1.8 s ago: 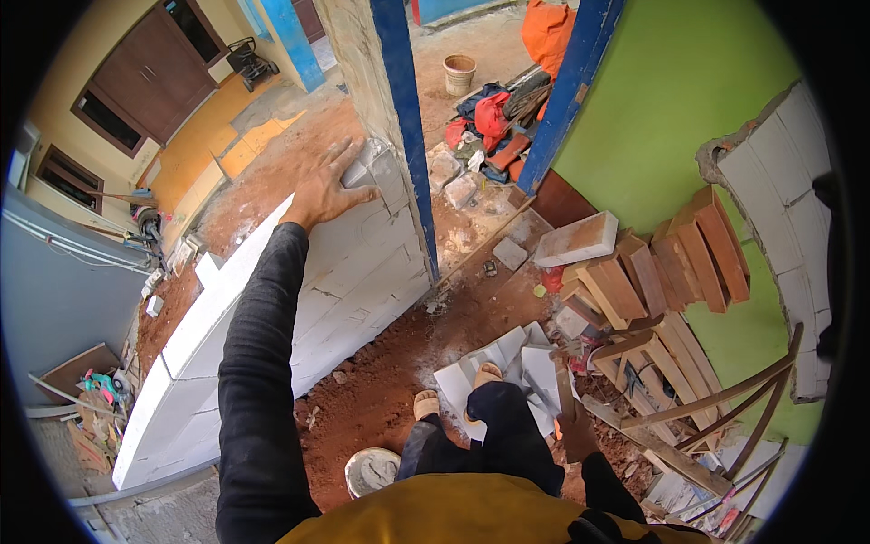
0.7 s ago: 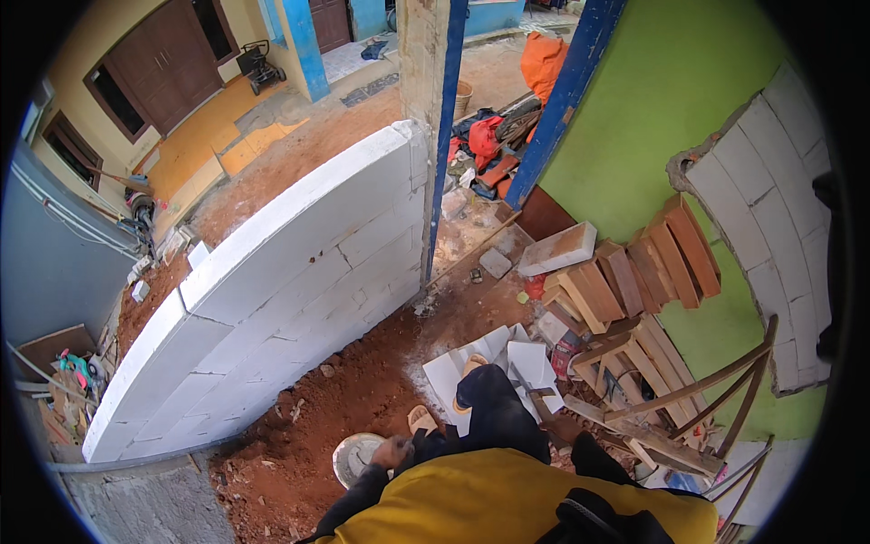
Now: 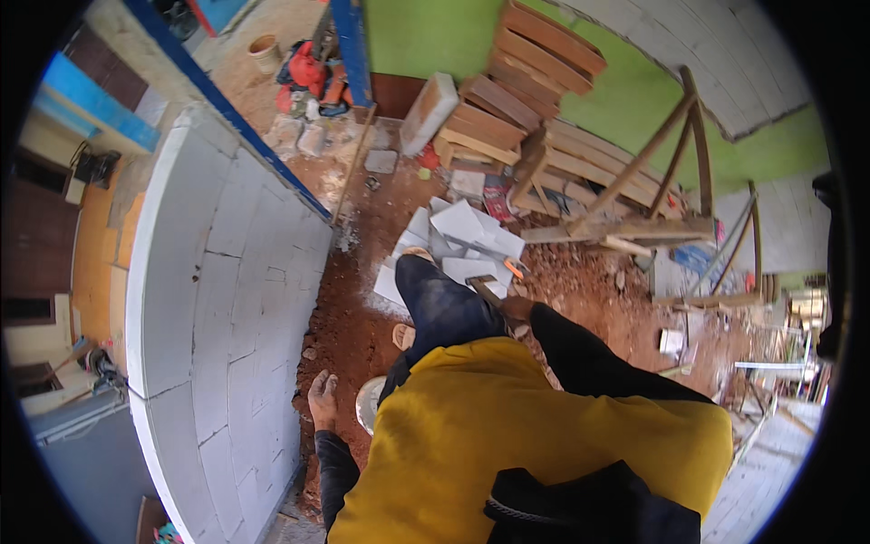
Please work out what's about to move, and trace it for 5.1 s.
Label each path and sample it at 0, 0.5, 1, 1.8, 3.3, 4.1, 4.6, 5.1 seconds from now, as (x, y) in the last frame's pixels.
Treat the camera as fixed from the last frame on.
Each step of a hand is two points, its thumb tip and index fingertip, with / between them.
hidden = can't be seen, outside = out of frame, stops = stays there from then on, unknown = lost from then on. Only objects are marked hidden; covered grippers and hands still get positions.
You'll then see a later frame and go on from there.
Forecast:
hammer with wooden handle: (487, 291) (481, 302) (489, 324) (545, 320) (673, 167) (701, 171) (705, 160) (713, 153)
left hand: (334, 379)/(327, 373) (332, 434)/(328, 432) (337, 438)/(330, 434) (321, 339)/(312, 330) (515, 332)/(503, 330) (549, 334)/(541, 334) (543, 325)/(530, 328) (514, 320)/(504, 323)
right hand: (495, 310)/(501, 313) (480, 306)/(481, 312) (495, 322)/(490, 328) (553, 335)/(542, 336) (667, 169)/(664, 169) (694, 171)/(695, 168) (701, 167)/(699, 163) (714, 171)/(712, 164)

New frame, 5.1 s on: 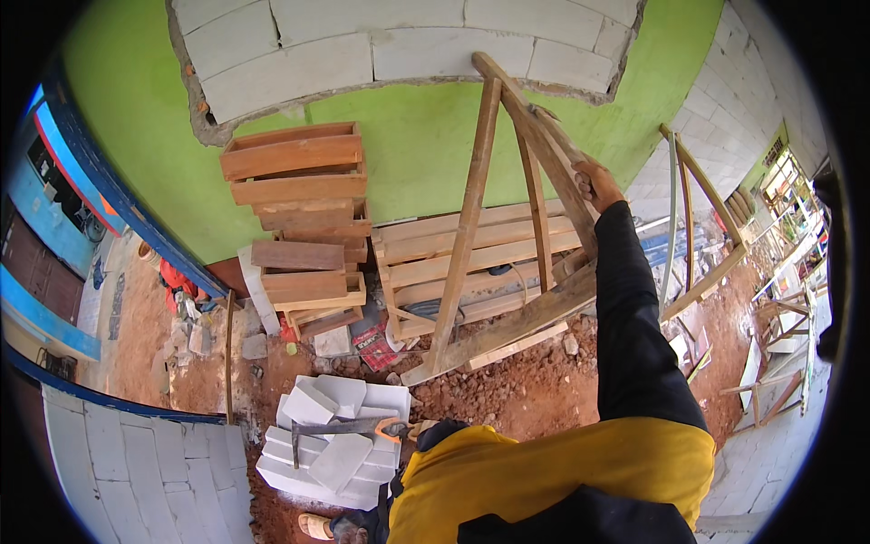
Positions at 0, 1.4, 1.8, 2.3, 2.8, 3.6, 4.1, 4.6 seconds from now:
hammer with wooden handle: (560, 139) (525, 119) hidden hidden hidden hidden hidden hidden
left hand: (367, 512)/(362, 515) (372, 537)/(356, 538) outside outside outside outside outside outside
right hand: (576, 166)/(571, 156) (521, 134)/(550, 116) (299, 496)/(275, 472) (233, 490)/(233, 477) (303, 486)/(305, 484) (269, 518)/(283, 510) (66, 398)/(68, 381) (53, 352)/(55, 354)

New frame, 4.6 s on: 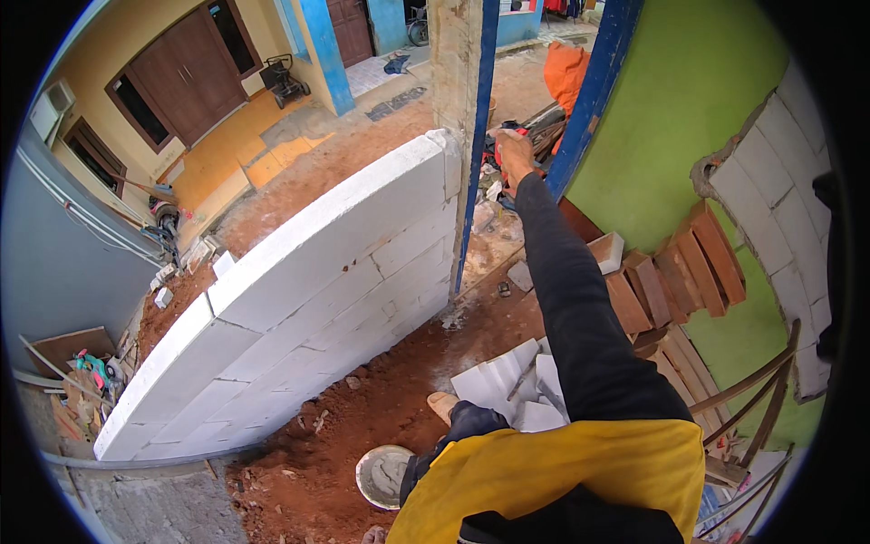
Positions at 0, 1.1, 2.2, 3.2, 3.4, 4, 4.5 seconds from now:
left hand: (383, 528)/(379, 523) (206, 352)/(186, 329) (367, 211)/(364, 183) (384, 199)/(375, 165) (386, 202)/(376, 167) stops
right hand: (494, 131)/(488, 131) (430, 158)/(433, 152) (504, 134)/(495, 141) (484, 129)/(483, 130) (481, 126)/(481, 125) (488, 136)/(494, 132) (489, 132)/(483, 125)

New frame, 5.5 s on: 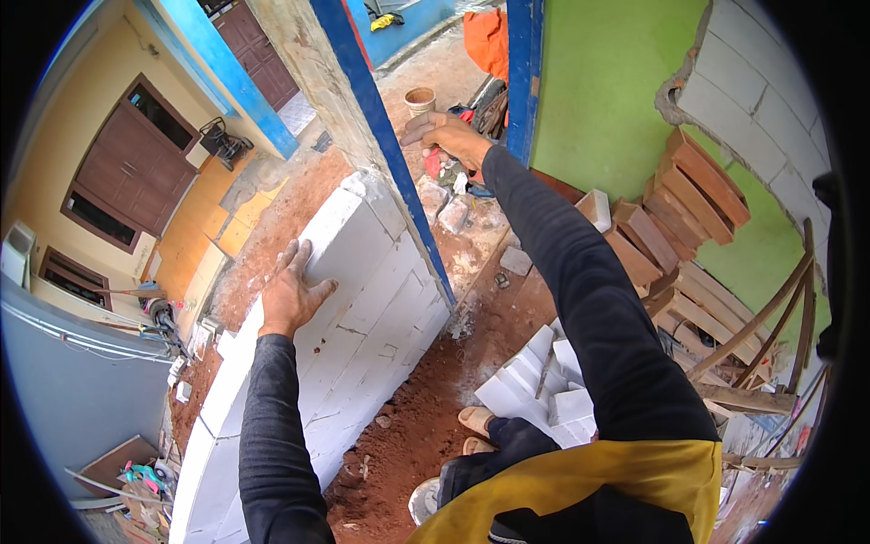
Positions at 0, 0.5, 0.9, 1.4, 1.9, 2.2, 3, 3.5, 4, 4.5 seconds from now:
thin white string line: (404, 143) (402, 142) (421, 140) (423, 150) (381, 164) (367, 158) (324, 181) (278, 153) (270, 157) (268, 164)
left hand: (332, 286)/(305, 244) (392, 180)/(388, 150) (416, 173)/(424, 162) (440, 167)/(445, 152) (372, 161)/(385, 166) (362, 157)/(368, 154) (357, 142)/(361, 143) (334, 88)/(337, 87) stops
right hand: (413, 140)/(406, 132) (419, 144)/(411, 142) (430, 125)/(426, 120) (417, 139)/(419, 151) (428, 117)/(428, 123) (423, 100)/(422, 106) (401, 62)/(393, 62) (404, 9)/(403, 9) (420, 24)/(421, 34) (384, 62)/(410, 64)

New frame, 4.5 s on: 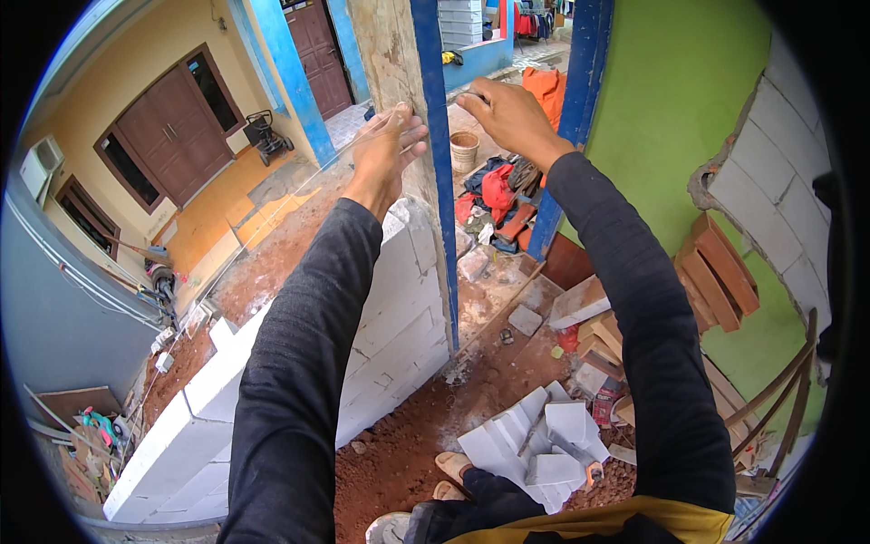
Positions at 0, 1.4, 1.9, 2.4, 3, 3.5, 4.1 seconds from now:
thin white string line: (326, 166) (436, 96) (447, 101) (452, 100) (445, 99) (443, 99) (434, 100)
left hand: (404, 108)/(408, 113) (443, 90)/(442, 90) (437, 85)/(443, 90) (431, 89)/(444, 93) (441, 94)/(444, 94) (451, 97)/(445, 92) (444, 82)/(444, 88)
right hand: (460, 100)/(481, 107) (453, 99)/(470, 115) (476, 119)/(480, 107) (493, 94)/(492, 107) (468, 116)/(470, 98) (465, 83)/(456, 98) (446, 91)/(443, 102)

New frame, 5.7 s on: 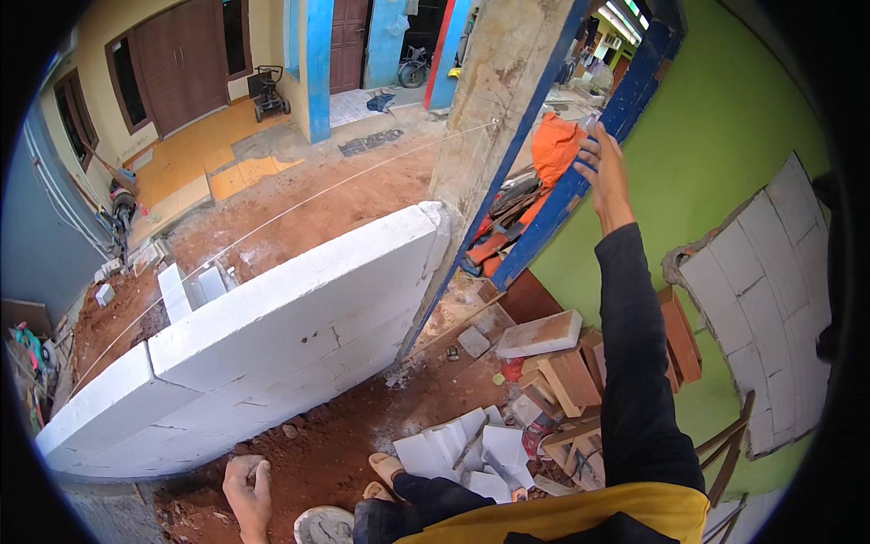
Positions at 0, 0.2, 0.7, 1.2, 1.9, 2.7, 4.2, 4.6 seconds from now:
left hand: (264, 463)/(262, 463) (295, 521)/(294, 519) outside/(316, 541) outside outside outside outside outside
right hand: (597, 128)/(585, 131) (558, 142)/(562, 127) (510, 121)/(515, 116) (529, 285)/(536, 266) (517, 501)/(513, 500) (461, 518)/(463, 502) (492, 543)/(487, 542) outside

